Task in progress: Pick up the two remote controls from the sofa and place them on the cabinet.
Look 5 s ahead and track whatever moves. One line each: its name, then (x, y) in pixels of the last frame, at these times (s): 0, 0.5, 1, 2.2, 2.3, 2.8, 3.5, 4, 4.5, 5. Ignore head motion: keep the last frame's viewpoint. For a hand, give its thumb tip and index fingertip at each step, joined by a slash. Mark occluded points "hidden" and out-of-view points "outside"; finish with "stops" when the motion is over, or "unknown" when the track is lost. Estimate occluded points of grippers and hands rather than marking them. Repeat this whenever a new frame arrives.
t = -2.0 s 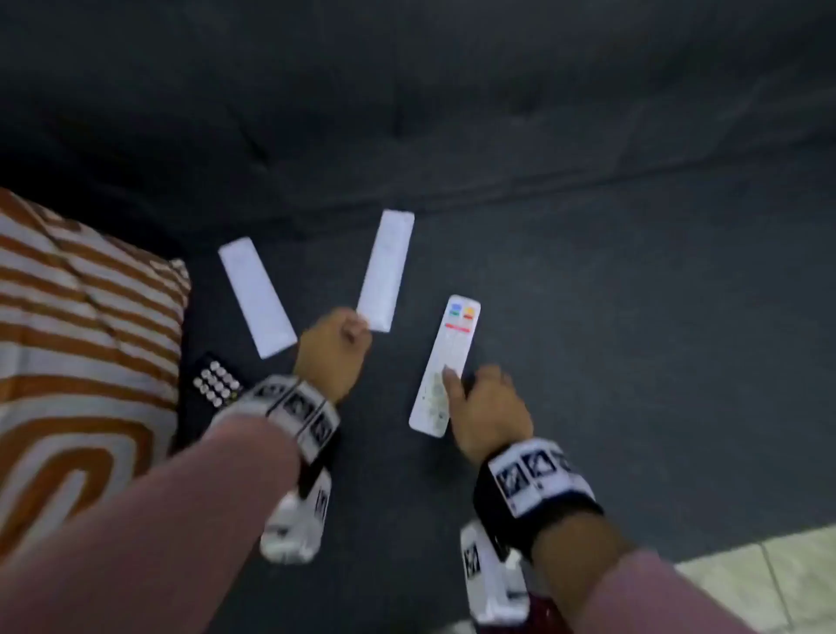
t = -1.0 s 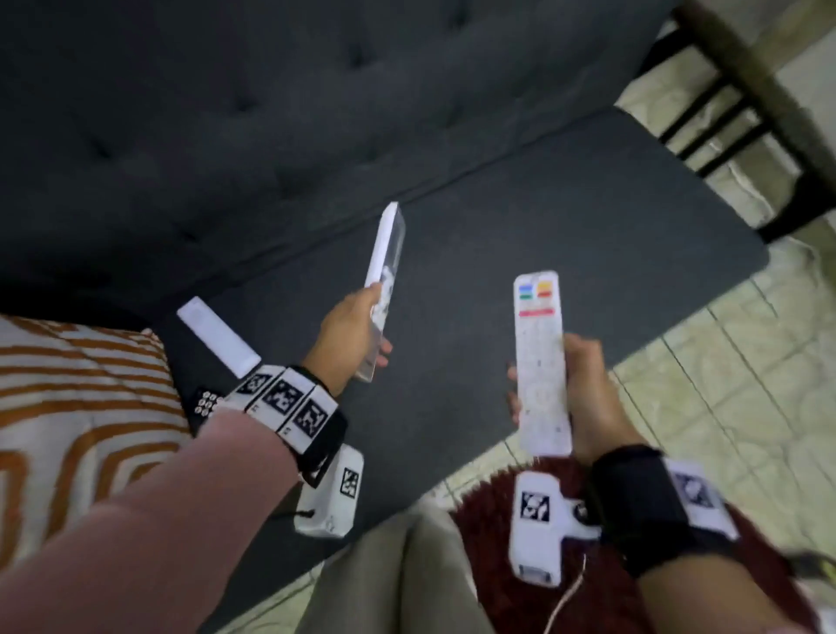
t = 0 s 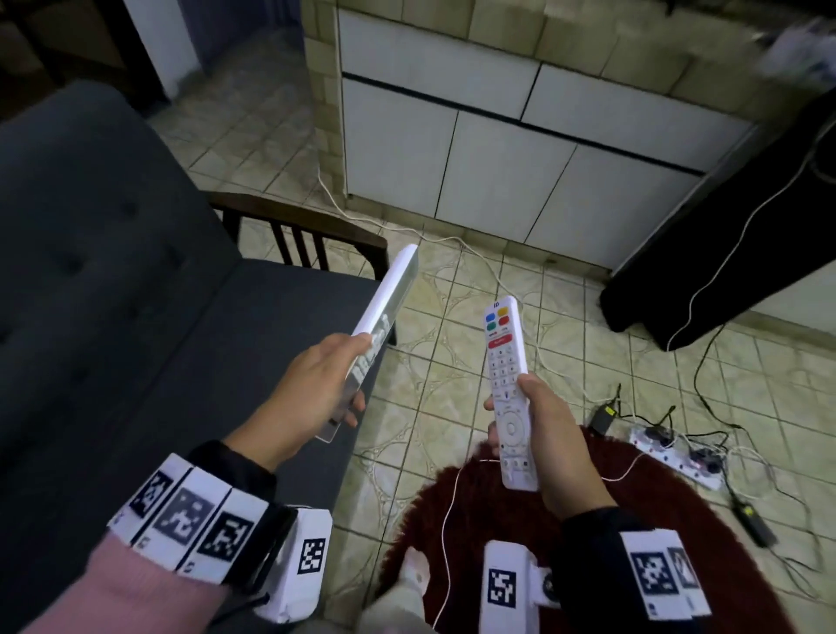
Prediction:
white TV remote with colored buttons: (509, 392) (525, 202) (576, 157) (572, 12) (567, 3) outside outside outside outside outside
grey-faced Mitsubishi air conditioner remote: (374, 336) (405, 181) (525, 48) outside outside outside outside stops
left hand: (367, 329)/(379, 356) (391, 192)/(400, 217) (507, 79)/(510, 94) outside outside outside outside outside outside outside
right hand: (519, 373)/(484, 379) (531, 197)/(505, 201) (580, 157)/(558, 170) (575, 21)/(561, 32) (570, 12)/(556, 25) outside outside outside/(560, 3) outside outside

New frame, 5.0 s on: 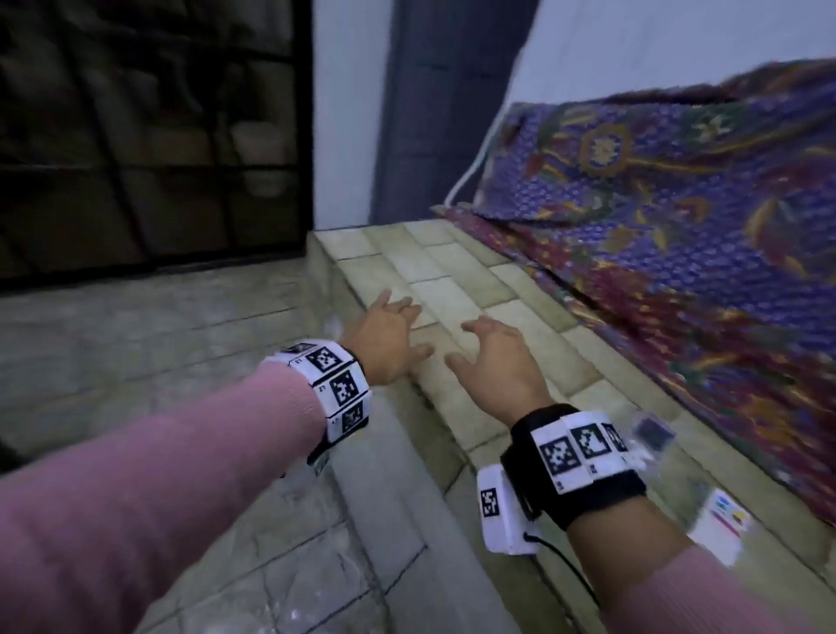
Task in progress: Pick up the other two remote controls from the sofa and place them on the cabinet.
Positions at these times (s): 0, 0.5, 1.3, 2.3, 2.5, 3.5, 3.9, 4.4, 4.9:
left hand: (434, 342)/(419, 297) outside unknown
right hand: (446, 349)/(463, 318) outside unknown

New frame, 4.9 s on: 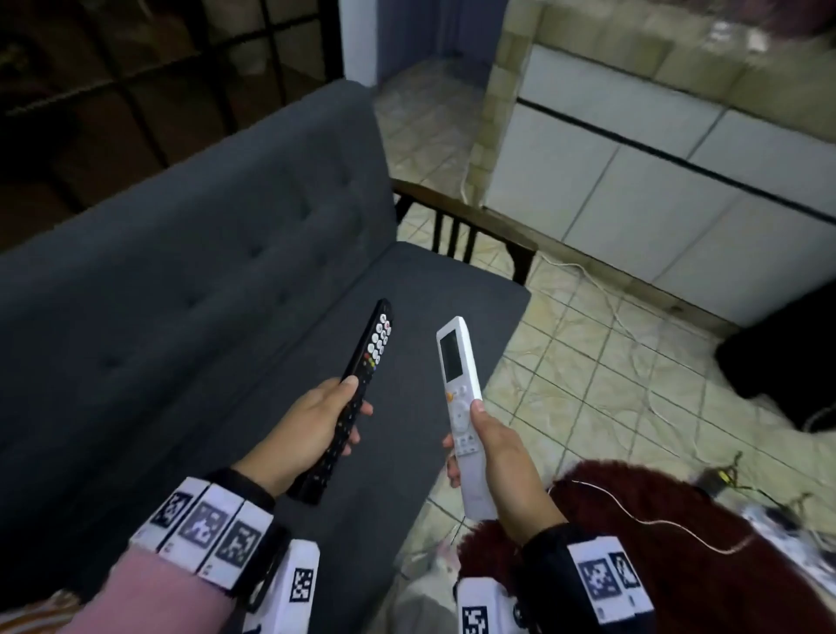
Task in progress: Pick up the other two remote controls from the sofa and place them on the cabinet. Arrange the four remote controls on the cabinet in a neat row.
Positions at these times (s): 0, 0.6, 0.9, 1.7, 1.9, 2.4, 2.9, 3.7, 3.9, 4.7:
white air conditioner remote with orange button: (464, 416) (681, 305) (709, 234) (764, 127) (767, 97) (761, 67) (740, 24) (703, 2) (702, 1) (687, 4)
black TV remote: (346, 399) (557, 303) (586, 241) (683, 135) (681, 118) (715, 47) (680, 34) (665, 13) (656, 20) (652, 18)
left hand: (352, 374)/(372, 404) (567, 285)/(572, 302) (598, 223)/(596, 241) (691, 124)/(693, 133) (687, 109)/(690, 120) (722, 40)/(724, 49) (686, 22)/(684, 39) outside/(655, 17) (656, 6)/(646, 24) (652, 6)/(640, 17)
right hand: (471, 400)/(444, 437) (687, 295)/(651, 311) (716, 229)/(681, 244) (768, 125)/(739, 141) (769, 96)/(742, 111) (761, 72)/(741, 84) (742, 24)/(723, 35) (708, 5)/(700, 18) (706, 8)/(703, 15) (684, 10)/(685, 21)

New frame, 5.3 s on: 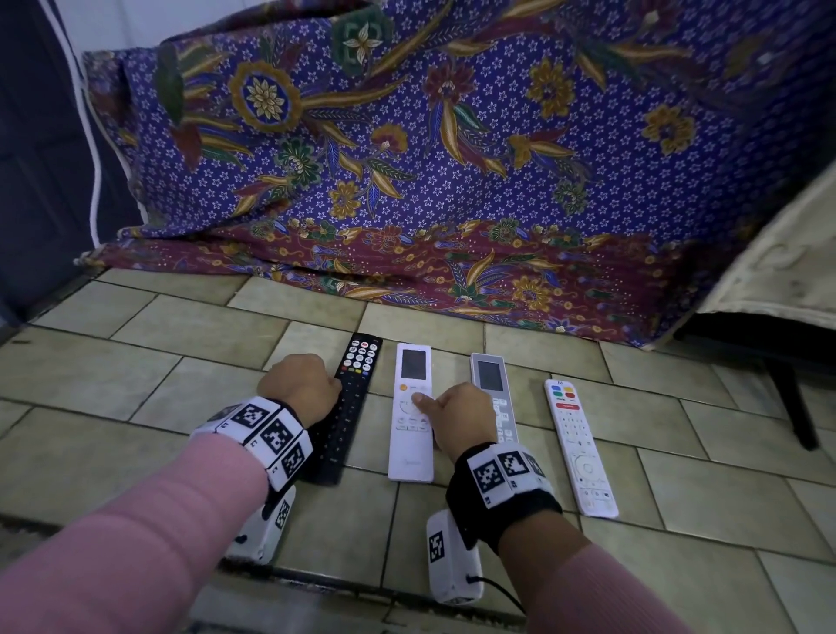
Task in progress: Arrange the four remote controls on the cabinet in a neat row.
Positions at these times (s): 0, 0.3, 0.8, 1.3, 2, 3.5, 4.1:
white TV remote with colored buttons: (580, 446) (580, 446) (573, 436) (539, 432) (531, 438) stops
white air conditioner remote with orange button: (411, 410) (419, 408) (419, 408) (419, 408) (419, 408) (458, 415) (455, 415)
left hand: (336, 374)/(315, 383) (432, 368)/(407, 362) (528, 497)/(488, 413) (509, 505)/(487, 408) (504, 504)/(494, 414) (437, 489)/(439, 393) (369, 468)/(337, 365)
right hand: (411, 389)/(444, 421) (485, 355)/(504, 401) (557, 495)/(598, 468) (519, 485)/(544, 461) (549, 450)/(542, 475) (531, 510)/(531, 421) (530, 511)/(528, 419)

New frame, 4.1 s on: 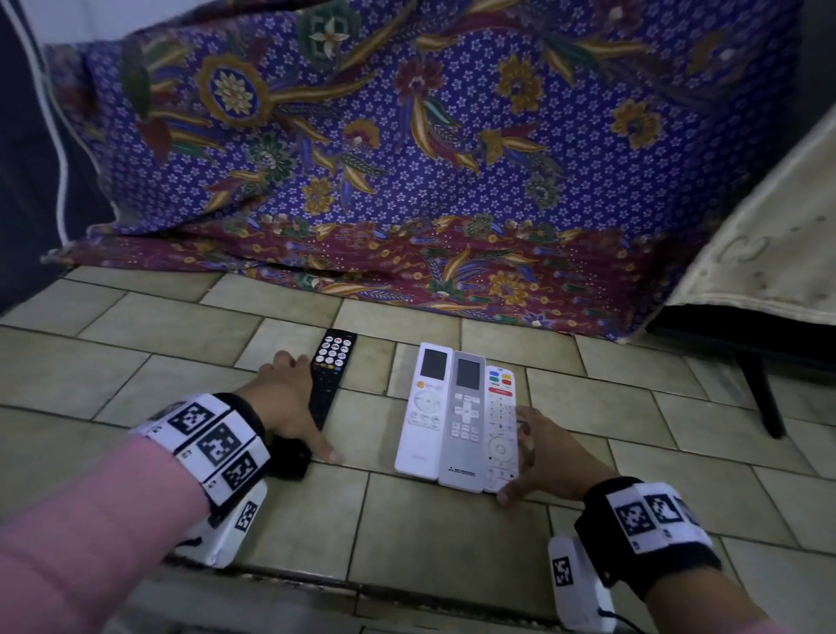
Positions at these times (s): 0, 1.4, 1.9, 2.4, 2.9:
white TV remote with colored buttons: (499, 427) (498, 424) (496, 422) (491, 399) (491, 397)
grey-faced Mitsubishi air conditioner remote: (465, 420) (462, 419) (462, 416) (461, 393) (459, 390)
white air conditioner remote with orange button: (426, 409) (425, 410) (424, 408) (423, 387) (423, 385)
black TV remote: (316, 401) (392, 394) (392, 394) (393, 373) (392, 372)
left hand: (336, 462)/(308, 361) (408, 478)/(399, 379) (411, 476)/(398, 381) (411, 453)/(395, 371) (410, 450)/(391, 367)
right hand: (498, 502)/(499, 412) (472, 501)/(493, 407) (471, 492)/(502, 402) (470, 463)/(497, 389) (471, 460)/(499, 385)

